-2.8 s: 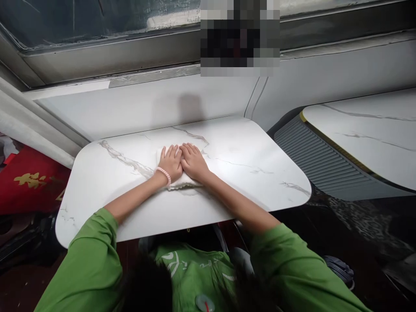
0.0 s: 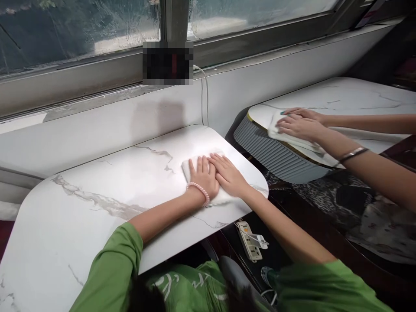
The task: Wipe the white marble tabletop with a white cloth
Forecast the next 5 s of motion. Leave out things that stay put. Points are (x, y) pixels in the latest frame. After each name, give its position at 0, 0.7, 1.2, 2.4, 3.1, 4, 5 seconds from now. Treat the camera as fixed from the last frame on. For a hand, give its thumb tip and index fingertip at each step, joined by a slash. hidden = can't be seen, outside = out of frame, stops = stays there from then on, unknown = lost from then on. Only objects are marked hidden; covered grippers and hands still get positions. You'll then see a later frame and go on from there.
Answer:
folded white cloth: (211, 179) (227, 172) (196, 139) (233, 186) (197, 157) (190, 173) (172, 174)
left hand: (216, 178)/(211, 162) (235, 170)/(229, 155) (198, 133)/(197, 126) (239, 187)/(235, 169) (199, 153)/(199, 142) (194, 171)/(190, 156) (174, 168)/(174, 155)
right hand: (215, 172)/(205, 159) (233, 165)/(221, 153) (199, 130)/(191, 125) (239, 181)/(230, 166) (200, 149)/(194, 140) (192, 166)/(185, 156) (176, 163)/(170, 154)

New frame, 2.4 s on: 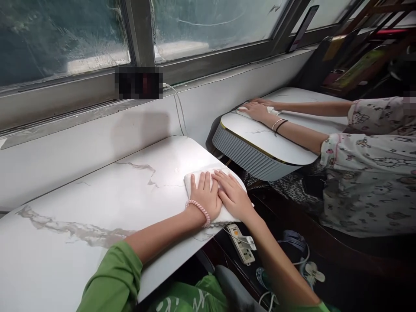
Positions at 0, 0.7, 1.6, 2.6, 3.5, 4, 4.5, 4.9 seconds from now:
folded white cloth: (216, 195) (180, 169) (174, 186) (157, 189) (149, 208) (156, 256) (131, 199) (121, 185)
left hand: (221, 196)/(216, 178) (181, 165)/(181, 153) (178, 184)/(173, 169) (158, 182)/(157, 170) (151, 201)/(150, 185) (159, 253)/(160, 228) (127, 193)/(130, 182) (117, 181)/(118, 172)
right hand: (220, 190)/(210, 176) (182, 161)/(176, 153) (175, 179)/(168, 169) (160, 178)/(153, 169) (151, 196)/(144, 184) (161, 248)/(146, 226) (130, 193)/(127, 180) (121, 179)/(116, 170)

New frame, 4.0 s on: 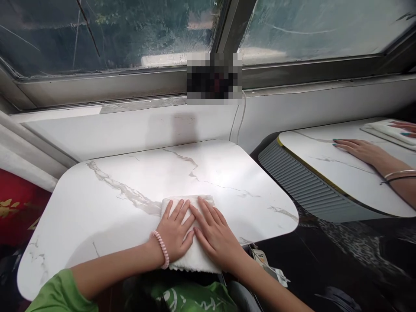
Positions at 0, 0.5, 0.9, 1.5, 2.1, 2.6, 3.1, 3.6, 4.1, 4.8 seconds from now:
folded white cloth: (191, 232) (171, 180) (163, 165) (168, 226) (144, 198) (139, 169) (137, 221) (118, 241) (108, 182) (77, 220)
left hand: (195, 231)/(198, 212) (169, 173)/(172, 165) (161, 160)/(163, 154) (170, 220)/(172, 203) (141, 192)/(144, 180) (134, 165)/(139, 157) (134, 216)/(139, 201) (114, 232)/(122, 215) (104, 175)/(111, 168) (75, 215)/(82, 199)
right hand: (196, 227)/(188, 204) (172, 174)/(170, 162) (165, 160)/(161, 151) (171, 220)/(167, 201) (146, 190)/(142, 178) (139, 163)/(137, 156) (144, 212)/(135, 197) (116, 245)/(115, 215) (104, 181)/(105, 166) (75, 223)/(73, 202)

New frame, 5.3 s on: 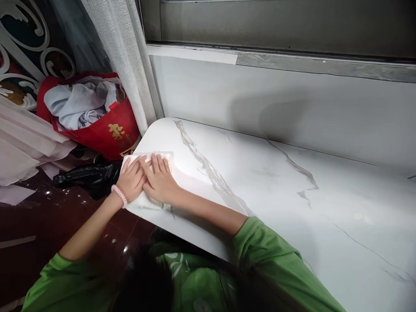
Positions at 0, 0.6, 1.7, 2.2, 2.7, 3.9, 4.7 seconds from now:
folded white cloth: (147, 180) (173, 130) (186, 172) (197, 140) (212, 210) (248, 156) (286, 245)
left hand: (146, 175)/(153, 161) (174, 123)/(179, 121) (185, 166)/(194, 154) (199, 130)/(204, 127) (216, 203)/(225, 187) (252, 149)/(255, 141) (291, 249)/(305, 228)
right hand: (145, 183)/(141, 159) (175, 126)/(175, 113) (185, 173)/(186, 152) (200, 137)/(200, 122) (215, 210)/(214, 186) (258, 154)/(255, 139) (297, 249)/(294, 218)

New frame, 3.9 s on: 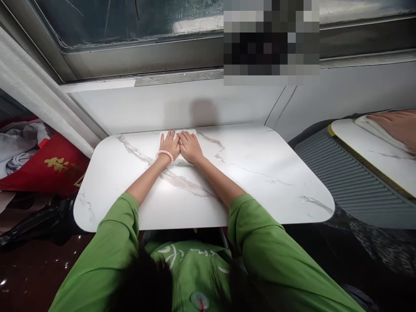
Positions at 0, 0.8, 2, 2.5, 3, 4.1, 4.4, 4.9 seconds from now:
folded white cloth: (179, 148) (215, 198) (224, 166) (264, 197) (242, 151) (297, 189) (291, 177) (263, 139)
left hand: (178, 142)/(179, 136) (218, 199)/(220, 181) (233, 164)/(230, 151) (277, 204)/(275, 183) (250, 151)/(250, 140) (313, 191)/(305, 171) (303, 180)/(298, 162) (269, 137)/(268, 127)
right hand: (182, 145)/(177, 135) (220, 197)/(212, 177) (233, 161)/(224, 149) (274, 195)/(263, 179) (249, 145)/(241, 139) (310, 187)/(301, 167) (299, 174)/(289, 158) (268, 133)/(260, 126)

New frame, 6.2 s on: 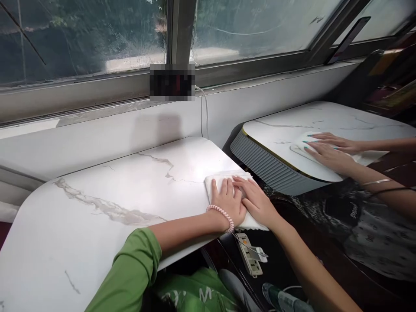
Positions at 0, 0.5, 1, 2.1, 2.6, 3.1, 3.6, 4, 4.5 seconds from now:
folded white cloth: (234, 200) (202, 171) (185, 158) (176, 180) (164, 160) (172, 204) (165, 215) (146, 169) (149, 180)
left hand: (245, 203)/(238, 187) (204, 166)/(203, 156) (189, 155)/(188, 146) (177, 174)/(177, 163) (164, 156)/(165, 149) (176, 204)/(174, 187) (170, 215)/(168, 196) (144, 166)/(146, 158) (148, 179)/(149, 168)
right hand: (242, 198)/(230, 184) (205, 163)/(197, 155) (190, 153)/(184, 146) (178, 170)/(172, 162) (167, 153)/(162, 147) (174, 200)/(165, 185) (167, 211)/(160, 194) (146, 164)/(142, 157) (149, 177)/(145, 167)

